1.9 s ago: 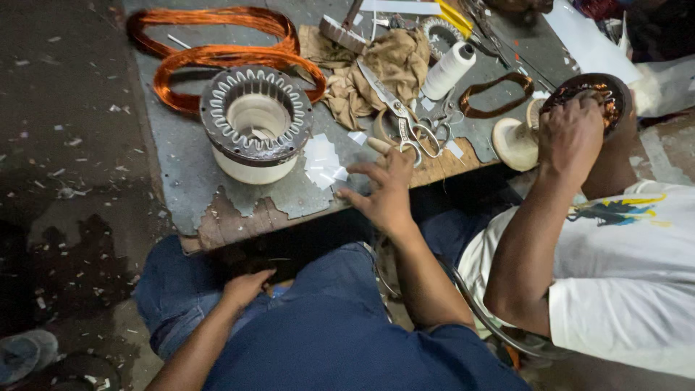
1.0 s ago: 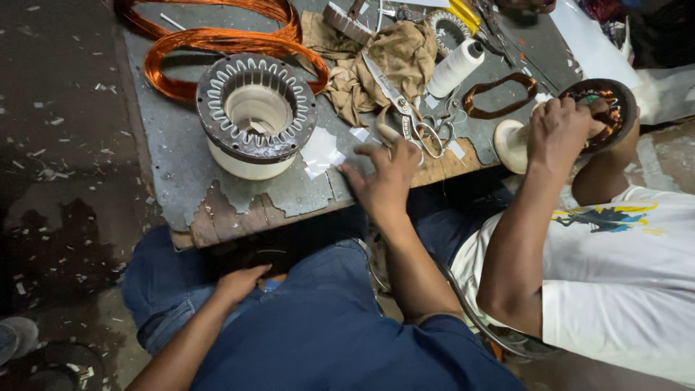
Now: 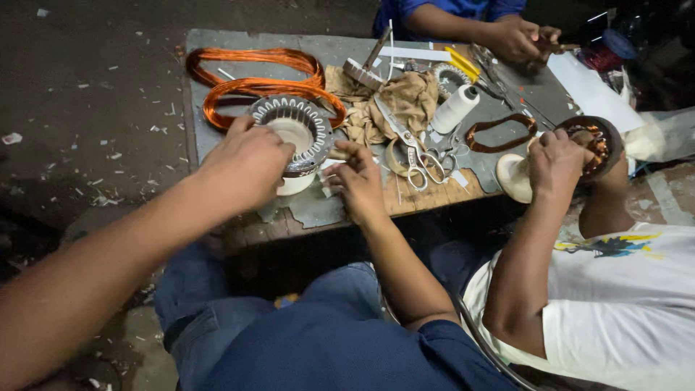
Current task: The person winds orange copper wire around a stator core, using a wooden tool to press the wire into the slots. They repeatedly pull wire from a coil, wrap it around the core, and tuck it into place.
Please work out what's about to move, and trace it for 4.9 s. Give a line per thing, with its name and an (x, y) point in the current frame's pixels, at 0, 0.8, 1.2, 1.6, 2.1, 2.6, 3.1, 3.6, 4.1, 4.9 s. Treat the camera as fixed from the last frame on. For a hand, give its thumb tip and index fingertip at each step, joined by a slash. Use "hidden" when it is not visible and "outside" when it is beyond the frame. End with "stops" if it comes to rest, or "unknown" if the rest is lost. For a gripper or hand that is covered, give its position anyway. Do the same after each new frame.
slotted stator core with white lettering: (287, 133) (288, 146) (283, 150) (283, 147) (270, 129) stops
orange copper wire coil: (271, 98) (271, 98) (271, 98) (261, 107) (265, 108) (274, 119) (280, 77) (261, 72) (189, 36) (147, 18)
left hand: (276, 170)/(286, 155) (287, 200)/(278, 166) (285, 207)/(276, 171) (287, 206)/(277, 170) (252, 190)/(261, 154) (252, 131)/(246, 121) (217, 94)/(212, 91) (180, 87)/(183, 85) (13, 165)/(24, 167) (18, 137)/outside
right hand: (338, 164)/(338, 144) (316, 193)/(335, 162) (293, 95)/(293, 78) (293, 103)/(290, 97) (298, 111)/(295, 101) (312, 124)/(295, 109) (362, 57)/(356, 67) (343, 42)/(341, 50) outside outside

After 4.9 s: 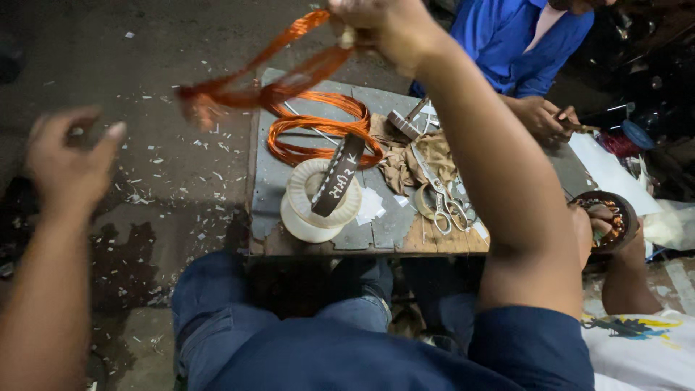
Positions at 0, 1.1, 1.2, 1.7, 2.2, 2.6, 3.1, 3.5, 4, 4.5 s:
orange copper wire coil: (266, 74) (324, 73) (314, 74) (307, 63) (306, 68) (307, 70) (294, 90) (294, 89) (277, 105) (277, 108)
left hand: (114, 143)/(88, 130) (268, 98)/(287, 106) (269, 98)/(286, 105) (259, 105)/(274, 104) (257, 103)/(272, 104) (268, 112)/(276, 107) (235, 119)/(250, 118) (203, 122)/(218, 124) (168, 129)/(187, 142) (209, 160)/(220, 162)
right hand: (337, 4)/(338, 23) (344, 55)/(336, 20) (326, 68)/(321, 48) (341, 48)/(341, 27) (320, 55)/(319, 36) (350, 28)/(357, 9) (342, 56)/(326, 27) (370, 36)/(372, 45) (386, 58)/(370, 63) (319, 40)/(338, 67)

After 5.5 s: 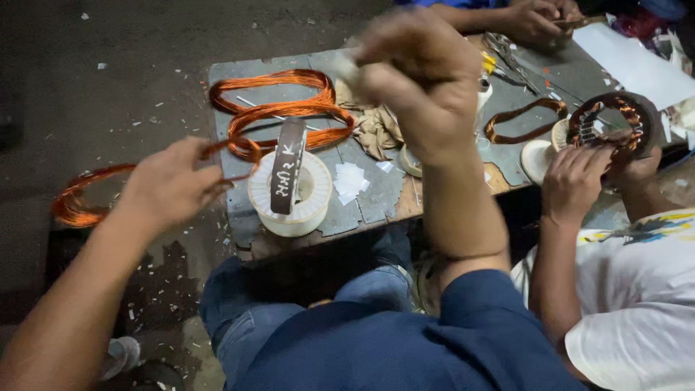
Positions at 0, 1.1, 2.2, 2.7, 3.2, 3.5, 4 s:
slotted stator core with white lettering: (287, 165) (287, 165) (293, 178) (291, 180) (290, 184) stops
orange copper wire coil: (157, 182) (326, 177) (336, 187) stops
left hand: (227, 190)/(213, 180) (255, 197)/(264, 179) (262, 191)/(278, 166) (264, 201)/(267, 191) (267, 208)/(270, 195) (265, 204)/(266, 197) (299, 239)/(273, 204)
right hand: (365, 73)/(367, 63) (408, 167)/(405, 189) (309, 203)/(310, 194) (309, 201)/(309, 192) (306, 202)/(307, 194) (308, 204)/(307, 196) (314, 209)/(304, 200)

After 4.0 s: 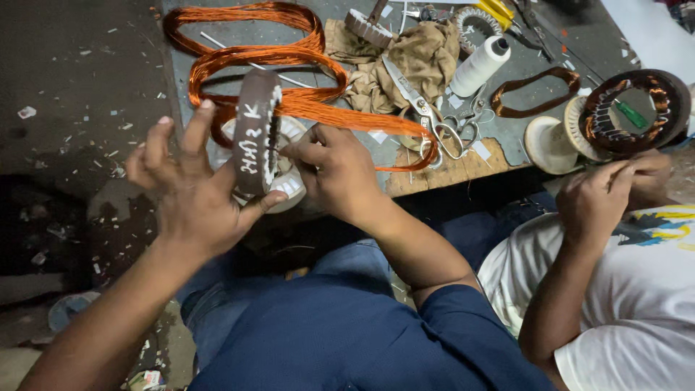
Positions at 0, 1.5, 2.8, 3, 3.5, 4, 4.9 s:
left hand: (281, 197)/(249, 154) (285, 208)/(241, 171) (272, 216)/(244, 169) (272, 213)/(246, 163) (273, 209)/(246, 161) (271, 208)/(239, 164) (272, 205)/(245, 165)
right hand: (299, 163)/(284, 152) (328, 230)/(339, 189) (582, 165)/(600, 153) outside/(631, 133) (324, 188)/(326, 167) (289, 163)/(291, 147) (282, 163)/(284, 149)

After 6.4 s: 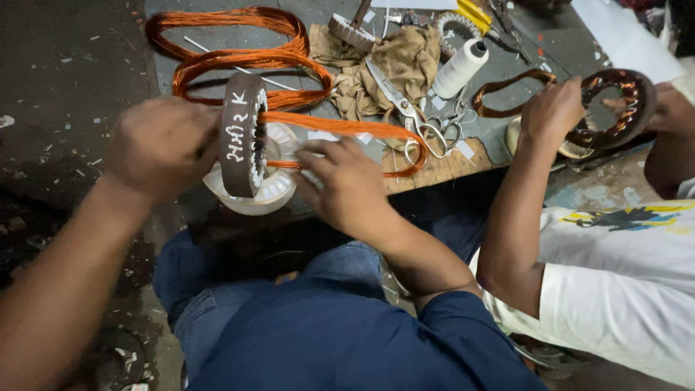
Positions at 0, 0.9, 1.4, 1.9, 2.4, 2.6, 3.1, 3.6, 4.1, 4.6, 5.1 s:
left hand: (232, 128)/(223, 113) (230, 132)/(220, 126) (232, 123)/(221, 118) (219, 137)/(218, 124) (227, 118)/(218, 119) (233, 138)/(220, 128) (232, 139)/(220, 133) (234, 136)/(216, 134) (236, 146)/(223, 134) (234, 139)/(215, 133) (246, 112)/(233, 71)
right hand: (300, 177)/(299, 153) (287, 129)/(283, 114) (278, 134)/(278, 120) (281, 130)/(279, 123) (279, 127)/(276, 109) (324, 135)/(312, 114) (406, 116)/(391, 108) (396, 154)/(390, 113) (419, 112)/(410, 109) (446, 134)/(432, 121) (307, 224)/(329, 177)

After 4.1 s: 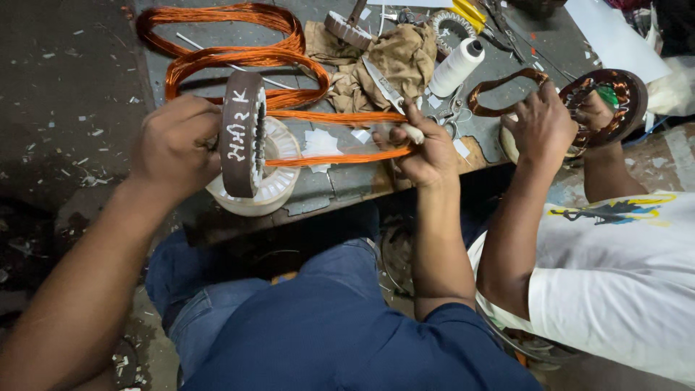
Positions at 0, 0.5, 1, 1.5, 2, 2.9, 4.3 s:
orange copper wire coil: (313, 138) (316, 141) (322, 144) (322, 144) (320, 142) (326, 145) (300, 141)
left hand: (237, 140)/(224, 127) (235, 133)/(216, 126) (247, 105)/(234, 65) (239, 113)/(239, 72) (236, 110)/(236, 67) (240, 113)/(241, 72) (233, 115)/(236, 65)
right hand: (417, 108)/(409, 106) (444, 130)/(430, 117) (307, 218)/(329, 172) (329, 207)/(328, 200) (319, 186)/(314, 175) (448, 363)/(435, 375) (274, 123)/(269, 107)

